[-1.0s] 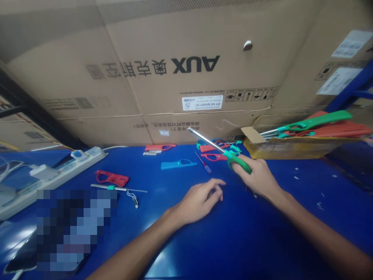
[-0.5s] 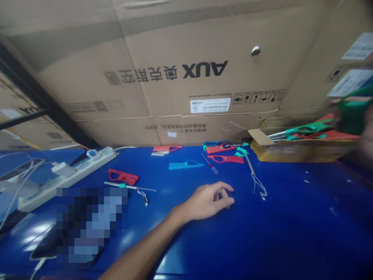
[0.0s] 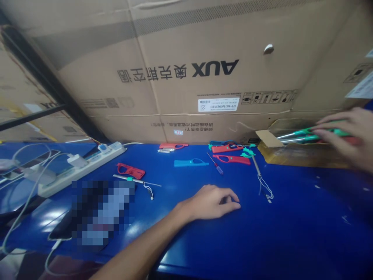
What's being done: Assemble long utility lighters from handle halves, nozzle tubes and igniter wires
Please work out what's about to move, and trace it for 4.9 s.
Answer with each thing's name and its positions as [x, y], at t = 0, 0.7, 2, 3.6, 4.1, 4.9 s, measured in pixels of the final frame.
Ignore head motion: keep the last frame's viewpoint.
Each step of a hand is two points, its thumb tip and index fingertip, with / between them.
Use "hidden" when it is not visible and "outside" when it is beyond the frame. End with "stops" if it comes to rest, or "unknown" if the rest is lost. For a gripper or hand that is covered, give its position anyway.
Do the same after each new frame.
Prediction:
blue handle half: [191, 163] [191, 163] [197, 157] [202, 178] [185, 159] [197, 163]
blue handle half: [217, 144] [217, 144] [217, 144] [224, 139] [221, 179] [242, 198]
left hand: [241, 207]/[239, 204] [221, 193]/[227, 200] [193, 160]/[196, 154] [209, 163]/[202, 146] [213, 169]/[211, 161] [233, 196]/[236, 187]
right hand: [303, 139]/[297, 139] [253, 164]/[253, 159] [254, 161]/[254, 156] [227, 143]/[230, 140] [242, 164]/[249, 180] [271, 164]/[278, 175]

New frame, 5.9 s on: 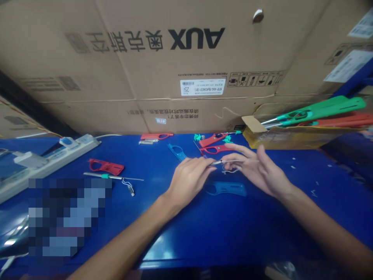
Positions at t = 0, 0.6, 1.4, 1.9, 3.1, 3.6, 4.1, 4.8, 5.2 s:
metal nozzle tube with igniter wires: [213, 163] [212, 156] [212, 160] [214, 160] [207, 165] [210, 168] [203, 168] stops
left hand: [214, 169]/[214, 164] [210, 165]/[210, 158] [214, 169]/[215, 155] [213, 168]/[214, 159] [210, 165]/[210, 161] [210, 167]/[209, 163] [208, 165]/[212, 159] [200, 166]/[212, 157] [201, 166]/[212, 156]
right hand: [251, 146]/[223, 146] [228, 164]/[217, 153] [236, 157]/[226, 157] [233, 161]/[225, 149] [228, 164]/[217, 156] [228, 166]/[219, 163] [224, 168]/[222, 157] [226, 171]/[219, 163] [225, 172]/[218, 159]

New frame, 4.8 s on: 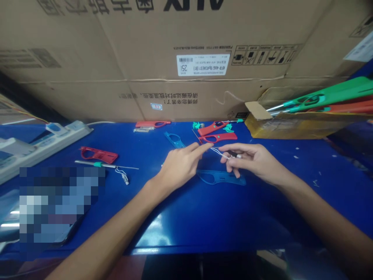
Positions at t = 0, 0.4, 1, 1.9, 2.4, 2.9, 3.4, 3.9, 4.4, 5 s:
metal nozzle tube with igniter wires: [201, 153] [200, 152] [200, 154] [201, 157] [198, 162] [197, 158] [200, 162] [197, 157] [199, 160] [202, 164]
left hand: [197, 154]/[211, 144] [198, 154]/[210, 144] [195, 156]/[210, 149] [213, 163]/[215, 150] [213, 162]/[210, 162] [208, 158]/[207, 158] [219, 162]/[218, 159] [211, 154]/[214, 154] [214, 158]/[216, 159] [224, 165]/[216, 165]
right hand: [225, 159]/[217, 151] [224, 160]/[217, 147] [224, 154]/[222, 165] [225, 154]/[222, 158] [224, 158]/[218, 153] [224, 156]/[217, 148] [225, 155]/[215, 150] [223, 152]/[214, 148] [224, 150]/[220, 152] [221, 155]/[222, 154]

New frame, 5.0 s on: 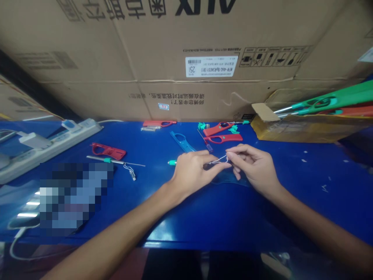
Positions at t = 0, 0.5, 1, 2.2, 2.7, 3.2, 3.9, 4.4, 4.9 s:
blue handle half: [229, 177] [229, 177] [229, 177] [229, 177] [229, 177] [229, 177] [217, 170] [218, 168] [220, 168]
metal nozzle tube with igniter wires: [207, 163] [207, 160] [205, 160] [207, 156] [210, 157] [204, 159] [194, 159] stops
left hand: [229, 164]/[221, 164] [225, 161]/[218, 163] [217, 158]/[209, 169] [226, 158]/[226, 156] [225, 161]/[222, 159] [220, 161]/[218, 158] [201, 163]/[204, 159] [199, 164]/[202, 162] [202, 164]/[202, 163]
right hand: [227, 154]/[227, 153] [226, 155]/[227, 156] [223, 158]/[226, 158] [229, 154]/[233, 154] [226, 157]/[225, 158] [226, 159]/[226, 163] [219, 176]/[215, 168] [221, 173]/[220, 167] [220, 172]/[222, 174]

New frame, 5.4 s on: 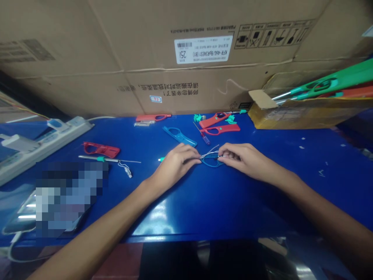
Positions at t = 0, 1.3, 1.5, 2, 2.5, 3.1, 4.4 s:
blue handle half: [220, 159] [219, 161] [219, 161] [213, 161] stops
metal nozzle tube with igniter wires: [190, 159] [187, 158] [186, 159] [181, 157] [180, 158] stops
left hand: [201, 161]/[203, 161] [198, 160]/[198, 160] [198, 161]/[198, 160] [189, 159]/[189, 158] [190, 159]/[189, 159] [190, 160]/[190, 150] [170, 135]/[170, 138]
right hand: [218, 160]/[219, 160] [223, 161]/[218, 165] [222, 160]/[219, 164] [222, 167]/[215, 164] [221, 166]/[213, 168] [231, 136]/[227, 134] [227, 125]/[223, 123]

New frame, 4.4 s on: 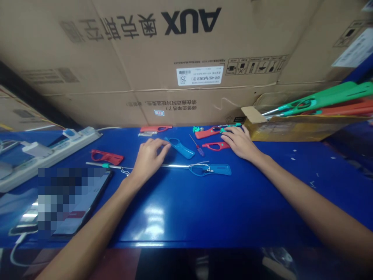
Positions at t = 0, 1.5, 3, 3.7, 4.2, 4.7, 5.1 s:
small green plastic trigger: [225, 131] [199, 162] [200, 171] [199, 170] [199, 169] stops
left hand: [170, 145]/[170, 147] [195, 163]/[197, 159] [195, 168]/[193, 170] [195, 167]/[193, 169] stops
right hand: [223, 136]/[220, 135] [198, 170]/[202, 162] [212, 176]/[210, 169] [211, 176]/[210, 168] stops

